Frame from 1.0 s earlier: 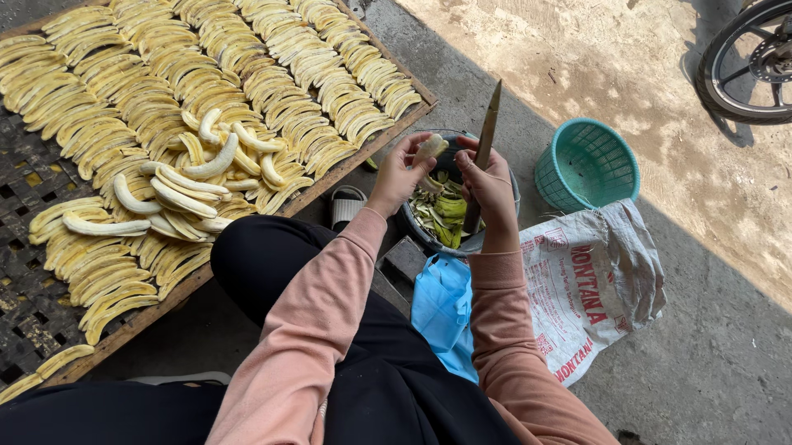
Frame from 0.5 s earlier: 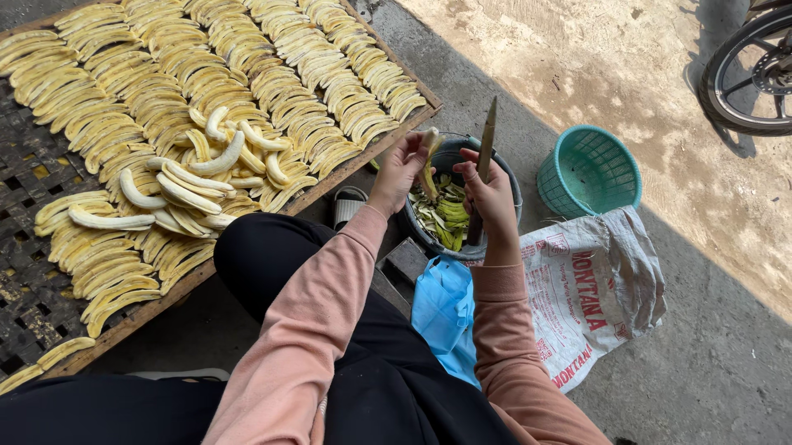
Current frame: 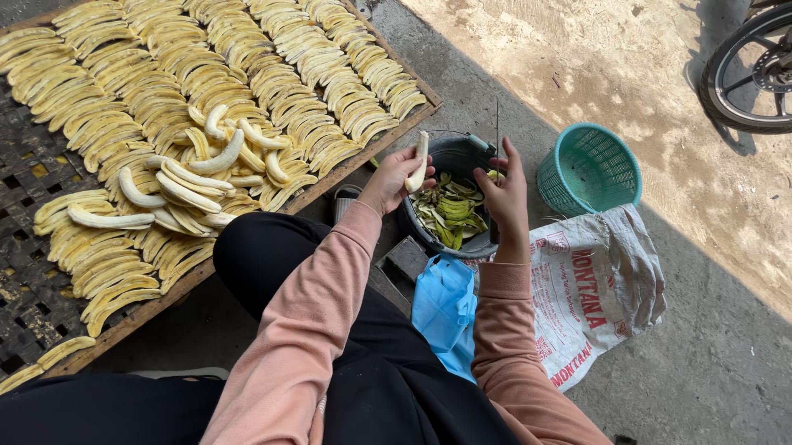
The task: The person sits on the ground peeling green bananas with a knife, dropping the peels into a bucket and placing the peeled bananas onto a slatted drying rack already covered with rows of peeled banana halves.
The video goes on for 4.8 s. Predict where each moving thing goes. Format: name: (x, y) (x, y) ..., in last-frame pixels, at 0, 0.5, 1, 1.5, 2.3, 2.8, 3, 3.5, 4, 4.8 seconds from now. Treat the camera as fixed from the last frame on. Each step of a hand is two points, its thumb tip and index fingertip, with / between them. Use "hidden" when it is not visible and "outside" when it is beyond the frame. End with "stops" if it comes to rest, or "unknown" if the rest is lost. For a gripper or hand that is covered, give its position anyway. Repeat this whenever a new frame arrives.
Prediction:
long knife with dark handle: (496, 173) (482, 167) (492, 192) (457, 191) (379, 185) (374, 208) (373, 215) (370, 230) hidden hidden
peeled banana: (420, 162) (417, 155) (382, 151) (375, 146) (368, 158) (355, 163) (337, 165) (227, 166) (135, 158) (137, 159)
left hand: (422, 156)/(431, 149) (413, 145)/(410, 133) (363, 123)/(378, 121) (355, 120)/(364, 109) (338, 119)/(353, 119) (337, 136)/(350, 137) (318, 143)/(329, 136) (226, 150)/(208, 144) (187, 131)/(177, 121) (301, 132)/(306, 118)
right hand: (481, 172)/(505, 144) (460, 161)/(461, 162) (473, 186)/(494, 170) (453, 184)/(458, 163) (387, 198)/(383, 166) (361, 179)/(358, 151) (335, 173)/(332, 142) (363, 206)/(363, 207) (369, 159)/(378, 156) (374, 171)/(377, 181)

